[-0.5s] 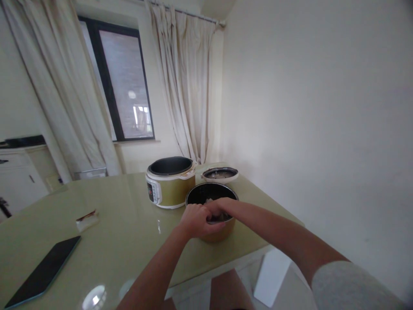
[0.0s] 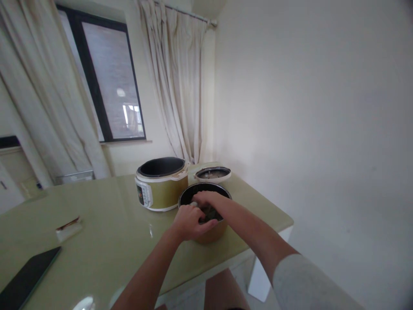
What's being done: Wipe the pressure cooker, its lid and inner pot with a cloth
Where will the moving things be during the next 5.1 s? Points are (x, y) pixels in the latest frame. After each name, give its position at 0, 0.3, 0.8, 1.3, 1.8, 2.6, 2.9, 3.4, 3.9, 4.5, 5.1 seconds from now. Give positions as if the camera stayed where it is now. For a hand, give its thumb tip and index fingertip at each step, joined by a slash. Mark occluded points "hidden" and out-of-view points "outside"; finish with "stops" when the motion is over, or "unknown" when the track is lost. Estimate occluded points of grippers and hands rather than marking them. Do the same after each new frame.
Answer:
orange inner pot with black interior: (205, 214) (205, 214) (200, 210) (199, 208) (198, 206) (199, 209) (203, 208) (199, 211) stops
off-white cloth: hidden hidden (217, 188) (211, 216) (206, 217) (216, 211) (208, 222) (218, 210) (215, 214) (206, 220) (199, 221)
left hand: (216, 218)/(200, 225) (203, 212)/(200, 221) (206, 213)/(201, 215) unknown

